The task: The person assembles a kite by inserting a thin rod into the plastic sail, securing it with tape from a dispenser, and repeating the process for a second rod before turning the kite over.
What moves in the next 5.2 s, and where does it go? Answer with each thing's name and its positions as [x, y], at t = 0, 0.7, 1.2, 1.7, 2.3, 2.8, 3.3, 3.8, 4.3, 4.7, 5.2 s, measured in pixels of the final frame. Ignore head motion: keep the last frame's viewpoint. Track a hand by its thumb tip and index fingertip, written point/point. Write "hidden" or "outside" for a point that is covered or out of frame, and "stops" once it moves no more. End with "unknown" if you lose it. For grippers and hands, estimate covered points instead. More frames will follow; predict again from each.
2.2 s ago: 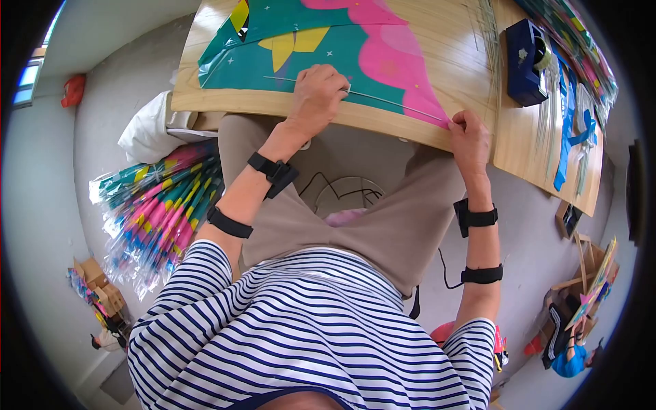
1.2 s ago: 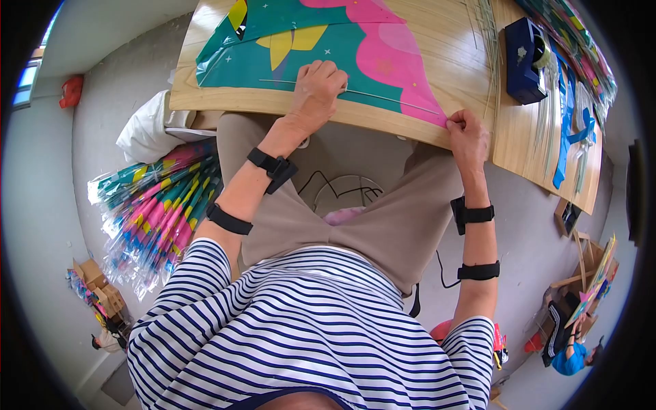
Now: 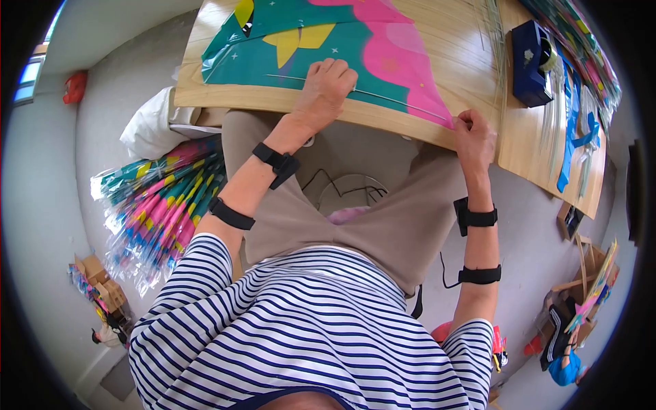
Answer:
left hand: [347, 85]/[350, 85] [341, 82]/[349, 81] [347, 80]/[348, 76] [349, 80]/[350, 77] [349, 78]/[355, 79] [351, 76]/[353, 77] [335, 82]/[336, 79] stops
right hand: [456, 119]/[461, 120] [436, 112]/[442, 114] [436, 113]/[442, 113] [436, 112]/[443, 114] [435, 113]/[442, 114] [436, 113]/[443, 114] [436, 113]/[443, 114] [436, 112]/[443, 114] [437, 114]/[443, 114] [437, 113]/[443, 113] [446, 108]/[447, 112]

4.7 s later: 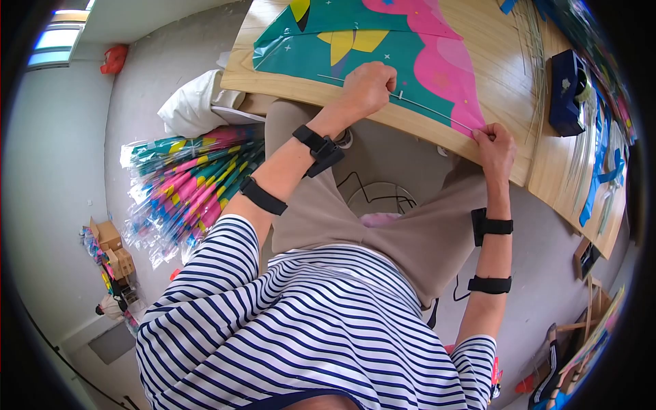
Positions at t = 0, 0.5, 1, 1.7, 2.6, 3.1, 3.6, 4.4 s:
thin pale rod: hidden hidden hidden hidden [517, 121] [525, 153] [497, 144] [510, 186]
teal and pink kite sail: [375, 30] [375, 29] [380, 16] stops
left hand: [384, 88]/[386, 87] [384, 88]/[388, 86] [415, 111]/[414, 108] [449, 131]/[449, 128] [501, 131]/[500, 128] [524, 162]/[520, 162] [500, 136]/[494, 136] [514, 181]/[507, 180]
right hand: [477, 130]/[483, 132] [487, 127]/[487, 131] [532, 97]/[536, 101] [520, 69]/[526, 71] [507, 205]/[505, 214] [502, 244]/[502, 250] [530, 215]/[526, 217] [596, 152]/[589, 152]

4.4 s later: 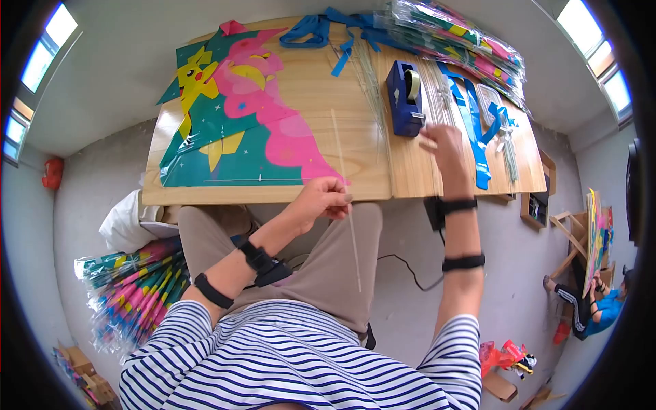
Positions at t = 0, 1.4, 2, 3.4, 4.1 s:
thin pale rod: [348, 201] [364, 100] hidden hidden hidden
left hand: [349, 196]/[345, 198] [361, 87]/[354, 87] [409, 87]/[416, 85] [416, 122]/[414, 124] [409, 136]/[407, 136]
right hand: [432, 124]/[428, 129] [414, 305]/[414, 302] [417, 300]/[418, 298] [411, 285]/[412, 281] [402, 287]/[403, 287]

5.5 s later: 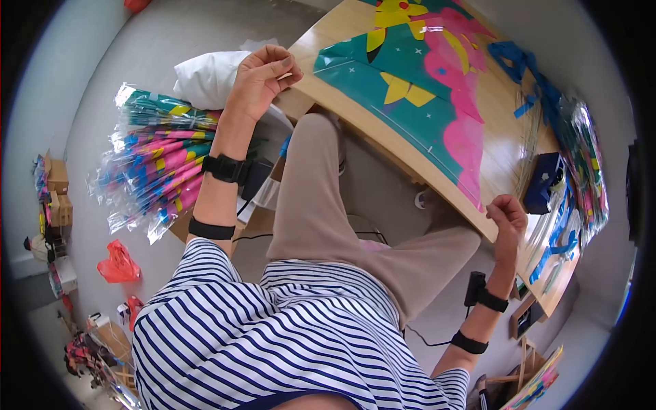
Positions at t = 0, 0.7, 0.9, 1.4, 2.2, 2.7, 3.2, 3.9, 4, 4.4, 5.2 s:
long strip of clear tape: [408, 138] [424, 147] [425, 147] [422, 144] [421, 143] [423, 146] stops
left hand: [287, 60]/[287, 56] [342, 74]/[342, 70] [348, 75]/[348, 71] [349, 73]/[348, 69] [347, 75]/[346, 71] [353, 83]/[354, 78] [355, 88]/[354, 85] [352, 85]/[350, 80] [352, 86]/[350, 80] [354, 88]/[352, 82] [356, 91]/[354, 85]
right hand: [492, 207]/[493, 205] [493, 203]/[494, 199] [490, 200]/[490, 200] [485, 195]/[485, 195] [483, 196]/[483, 196] [480, 203]/[481, 206] [481, 203]/[483, 207] [482, 202]/[482, 203] [481, 201]/[481, 202] [481, 200]/[482, 202] [483, 205]/[489, 199]

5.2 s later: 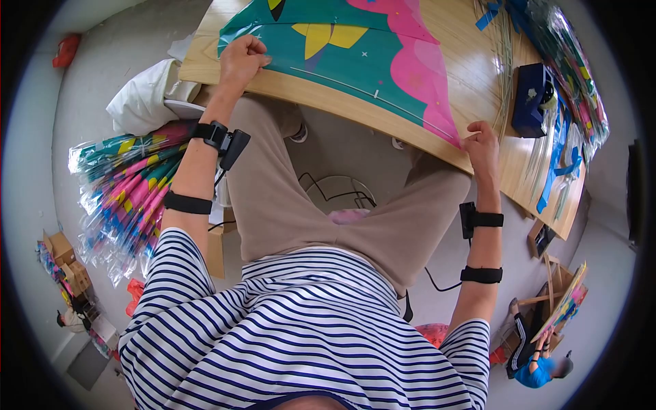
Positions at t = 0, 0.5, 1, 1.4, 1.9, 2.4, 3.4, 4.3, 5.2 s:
left hand: [268, 58]/[263, 53] [270, 59]/[266, 52] [267, 59]/[264, 52] [271, 61]/[265, 53] [271, 61]/[265, 54] [271, 60]/[264, 53] [274, 83]/[277, 68] [287, 94]/[285, 68] [336, 81]/[342, 80]
right hand: [463, 141]/[469, 132] [463, 140]/[470, 131] [462, 139]/[468, 131] [461, 140]/[467, 133] [461, 140]/[466, 133] [462, 137]/[466, 131] [394, 95]/[395, 90] [354, 87]/[355, 82] [359, 84]/[359, 82]

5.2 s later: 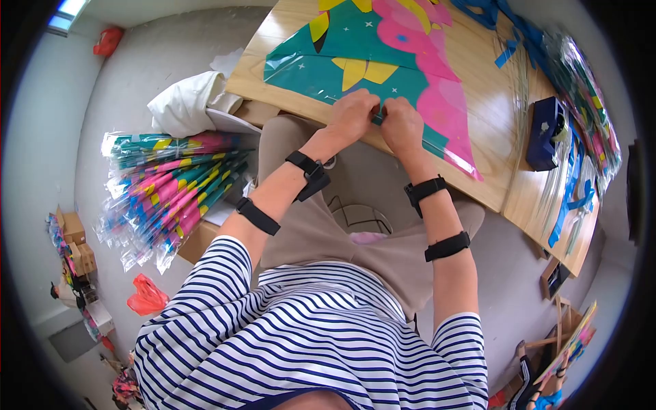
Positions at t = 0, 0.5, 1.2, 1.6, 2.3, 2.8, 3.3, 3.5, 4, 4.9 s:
left hand: [367, 111]/[373, 110] [371, 110]/[372, 111] [383, 157]/[401, 130] unknown
right hand: [388, 115]/[388, 113] [426, 134]/[422, 133] [412, 173]/[442, 146] [466, 192]/[494, 178] [464, 182]/[482, 170] [561, 153]/[558, 156] [553, 170]/[550, 166] [548, 184]/[543, 182] [553, 166]/[551, 162] [540, 168]/[539, 171]

